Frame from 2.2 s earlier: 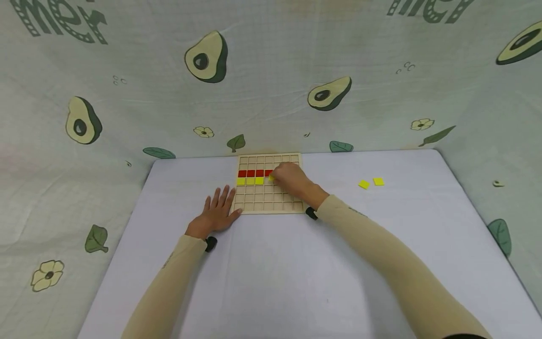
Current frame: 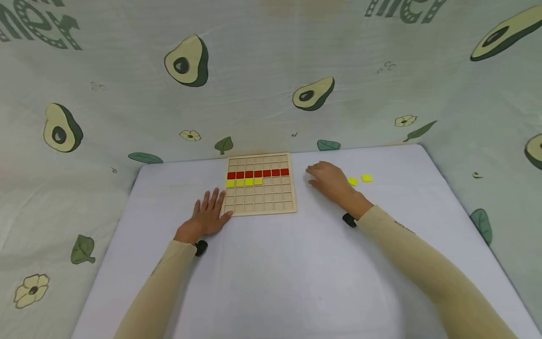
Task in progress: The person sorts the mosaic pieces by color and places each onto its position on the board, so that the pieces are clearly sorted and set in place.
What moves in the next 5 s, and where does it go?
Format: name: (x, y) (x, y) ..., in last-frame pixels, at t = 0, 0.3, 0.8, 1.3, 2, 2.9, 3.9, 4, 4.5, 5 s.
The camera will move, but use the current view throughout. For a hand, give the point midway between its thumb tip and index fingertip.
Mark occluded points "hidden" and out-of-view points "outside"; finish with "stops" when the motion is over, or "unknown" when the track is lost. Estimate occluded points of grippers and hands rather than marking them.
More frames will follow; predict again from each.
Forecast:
yellow square tile: (353, 181) (353, 181) (353, 181) (350, 183) (351, 183) (348, 184) (306, 176) (303, 176) (283, 177) (271, 178)
right hand: (310, 177) (333, 179) (351, 183) (353, 186) (357, 185) (355, 186) (310, 178) (306, 178) (286, 177) (274, 179)

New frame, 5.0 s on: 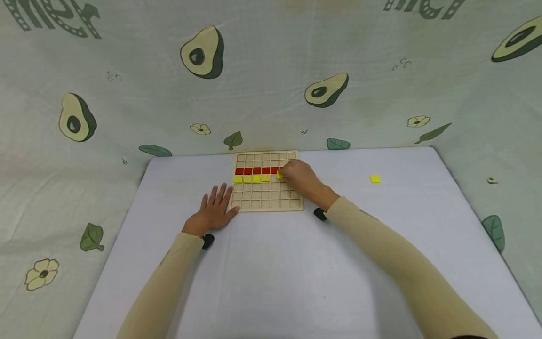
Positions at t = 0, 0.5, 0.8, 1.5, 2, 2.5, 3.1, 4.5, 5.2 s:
right hand: (282, 176) (277, 178) (276, 179) (277, 180) (277, 181) (277, 183) (298, 181) (383, 181) (382, 183)

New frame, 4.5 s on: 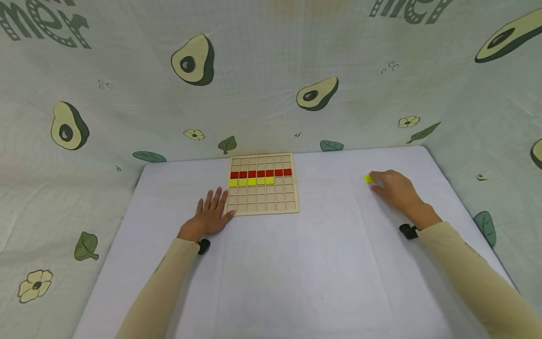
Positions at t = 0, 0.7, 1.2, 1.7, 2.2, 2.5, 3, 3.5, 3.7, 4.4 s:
yellow square tile: (369, 179) (369, 181) (367, 183) (353, 178) (329, 174) (315, 174) (294, 175) (283, 176) (279, 178) (278, 180)
right hand: (376, 181) (375, 183) (374, 185) (361, 179) (335, 176) (319, 177) (298, 177) (286, 179) (282, 180) (282, 183)

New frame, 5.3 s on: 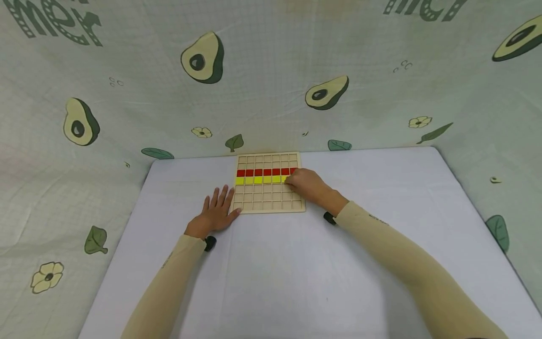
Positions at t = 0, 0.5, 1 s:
right hand: (290, 187) (297, 185) (325, 181)

